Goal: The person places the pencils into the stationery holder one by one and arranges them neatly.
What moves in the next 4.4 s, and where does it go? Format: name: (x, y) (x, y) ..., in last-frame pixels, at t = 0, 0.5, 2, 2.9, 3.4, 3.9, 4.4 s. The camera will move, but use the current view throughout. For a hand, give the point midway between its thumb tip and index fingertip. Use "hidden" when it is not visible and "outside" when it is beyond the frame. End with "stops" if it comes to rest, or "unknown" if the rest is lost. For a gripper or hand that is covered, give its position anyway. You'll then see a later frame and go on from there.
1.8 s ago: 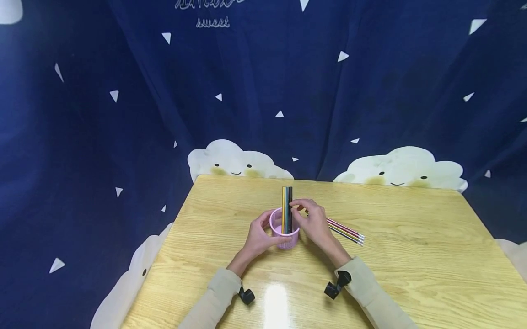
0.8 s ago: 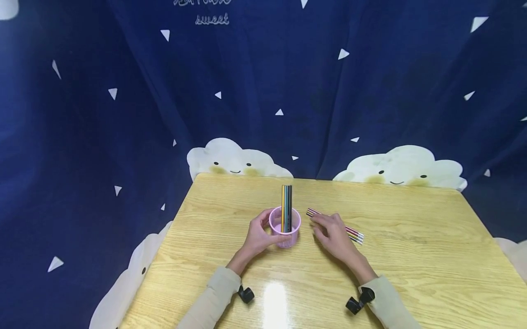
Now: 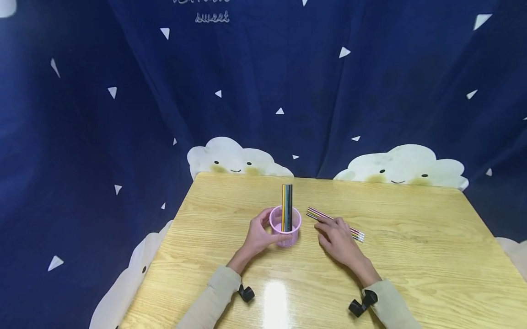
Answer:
dark blue pencil: (334, 228) (331, 231) (327, 233) (322, 222) (316, 203) (307, 194) (291, 203)
right hand: (319, 229) (316, 232) (319, 229) (319, 210) (320, 192) (310, 184) (293, 191)

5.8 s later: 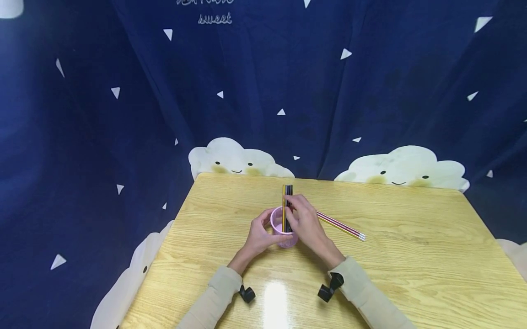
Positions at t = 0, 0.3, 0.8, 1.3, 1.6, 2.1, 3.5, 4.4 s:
yellow pencil: (337, 226) (337, 226) (337, 226) (337, 226) (337, 226) (332, 231) (327, 228) (313, 198)
right hand: (287, 202) (290, 205) (313, 213) (323, 224) (325, 225) (321, 232) (325, 217) (315, 192)

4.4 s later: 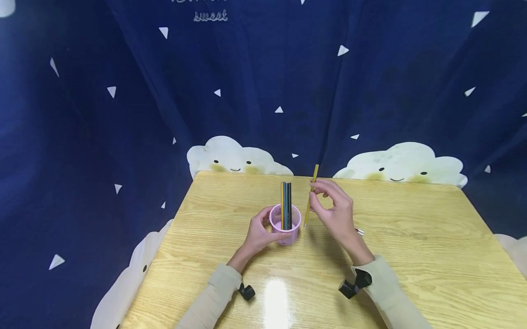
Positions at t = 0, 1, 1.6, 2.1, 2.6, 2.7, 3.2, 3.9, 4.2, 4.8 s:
yellow pencil: (310, 196) (291, 205) (290, 207) (289, 207) stops
right hand: (314, 190) (293, 199) (290, 203) (290, 203) (288, 204) (289, 205) (291, 207) (318, 214) (319, 219) (316, 223)

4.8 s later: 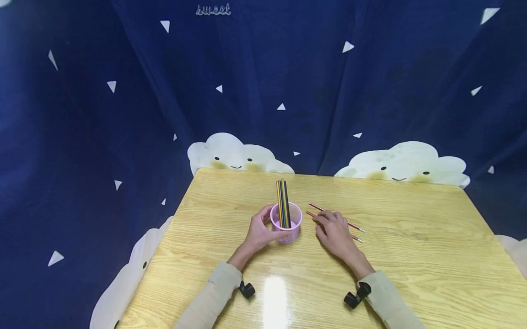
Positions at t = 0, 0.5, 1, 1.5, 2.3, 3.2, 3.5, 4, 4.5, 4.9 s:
red pencil: (334, 227) (331, 231) (330, 229) (327, 224) (318, 200) (300, 194) (296, 201) (292, 205) stops
right hand: (317, 222) (316, 222) (318, 223) (321, 208) (319, 183) (304, 180) (297, 189) (292, 194) (303, 199) (316, 209)

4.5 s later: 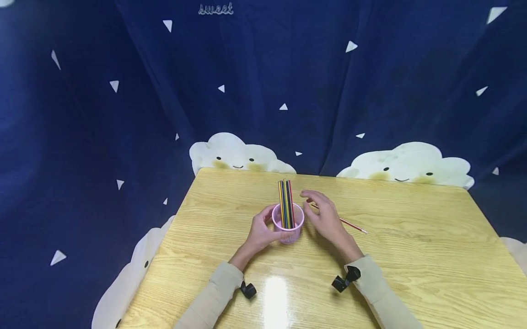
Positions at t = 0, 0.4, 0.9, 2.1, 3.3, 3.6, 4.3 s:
red pencil: (339, 218) (339, 218) (339, 219) (333, 223) (316, 194) (307, 190) (293, 206)
right hand: (305, 200) (318, 209) (319, 215) (325, 217) (319, 184) (310, 180) (293, 198)

